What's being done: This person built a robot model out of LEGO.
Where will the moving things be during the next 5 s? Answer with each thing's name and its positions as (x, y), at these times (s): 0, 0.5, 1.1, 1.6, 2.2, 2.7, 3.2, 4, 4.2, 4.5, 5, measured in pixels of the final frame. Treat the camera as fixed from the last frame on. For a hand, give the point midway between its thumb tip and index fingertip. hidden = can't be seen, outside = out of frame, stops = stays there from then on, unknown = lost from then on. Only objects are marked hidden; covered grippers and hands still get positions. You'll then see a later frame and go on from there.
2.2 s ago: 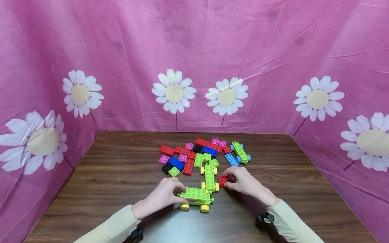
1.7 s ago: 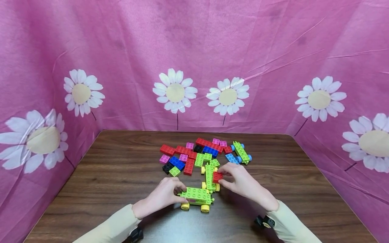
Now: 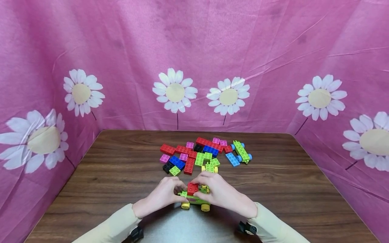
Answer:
right hand: (195, 192) (195, 193) (195, 193) (194, 194) (194, 195) (194, 195) (194, 195) (196, 193) (199, 192) (202, 191) (209, 185)

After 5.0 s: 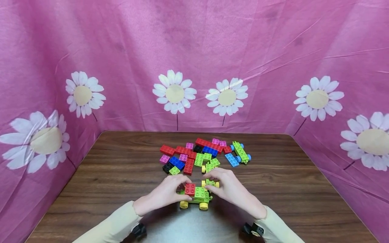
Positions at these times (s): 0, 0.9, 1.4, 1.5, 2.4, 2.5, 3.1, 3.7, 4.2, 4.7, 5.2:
small red square brick: (190, 190) (174, 185) (166, 181) (162, 180) (146, 163) stops
green brick car with yellow wheels: (195, 196) (180, 194) (171, 191) (168, 190) (147, 178) (147, 176) stops
green car base with yellow wheels: (210, 178) (210, 178) (210, 178) (209, 177) (211, 180) (211, 182) (209, 186) (205, 190) (200, 196) (198, 201) (198, 201)
left hand: (196, 195) (181, 188) (171, 184) (168, 183) (149, 165) (149, 164) (153, 161) (181, 177) (192, 189) (194, 193) (194, 195)
right hand: (208, 184) (214, 179) (214, 179) (214, 179) (213, 184) (213, 185) (212, 190) (208, 194) (203, 201) (201, 209) (202, 193)

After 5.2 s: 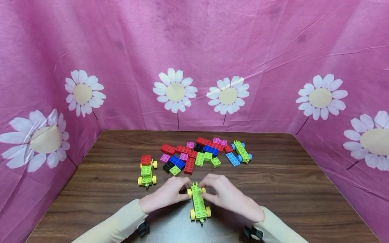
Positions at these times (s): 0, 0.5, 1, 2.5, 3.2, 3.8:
small pink square brick: (184, 157) (184, 157) (184, 157) (188, 151) (199, 166) (199, 181)
right hand: (203, 193) (195, 161) (187, 156) (189, 153) (201, 170) (202, 184)

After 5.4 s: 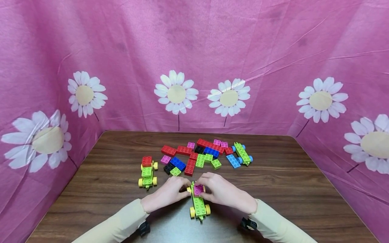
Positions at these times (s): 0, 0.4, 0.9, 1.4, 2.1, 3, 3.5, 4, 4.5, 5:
flat lime green rectangular plate: (201, 161) (201, 161) (201, 161) (201, 161) (201, 161) (201, 161) (200, 161) (203, 169) (209, 179) (209, 177)
right hand: (200, 194) (199, 194) (198, 194) (198, 195) (198, 194) (200, 186) (201, 167) (207, 178) (214, 181) (212, 180)

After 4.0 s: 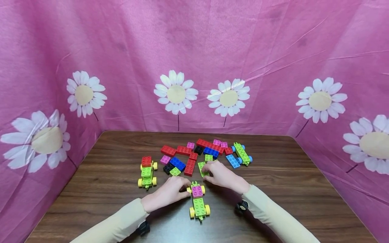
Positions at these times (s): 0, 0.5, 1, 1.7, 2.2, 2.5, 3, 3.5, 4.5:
flat lime green rectangular plate: (203, 169) (209, 179) (209, 178) (211, 179) (210, 180) (206, 188) (203, 190) stops
right hand: (206, 178) (214, 181) (212, 181) (215, 182) (212, 184) (207, 192) (204, 195) (202, 195) (199, 194)

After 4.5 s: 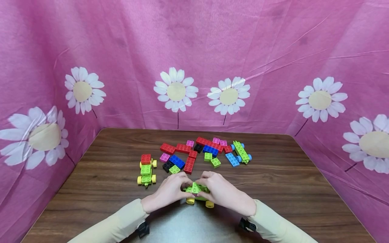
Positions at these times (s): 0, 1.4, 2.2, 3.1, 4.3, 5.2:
small red square brick: (193, 154) (193, 154) (193, 154) (193, 154) (196, 155) (200, 158)
right hand: (199, 192) (197, 192) (196, 191) (197, 177) (199, 161) (205, 162)

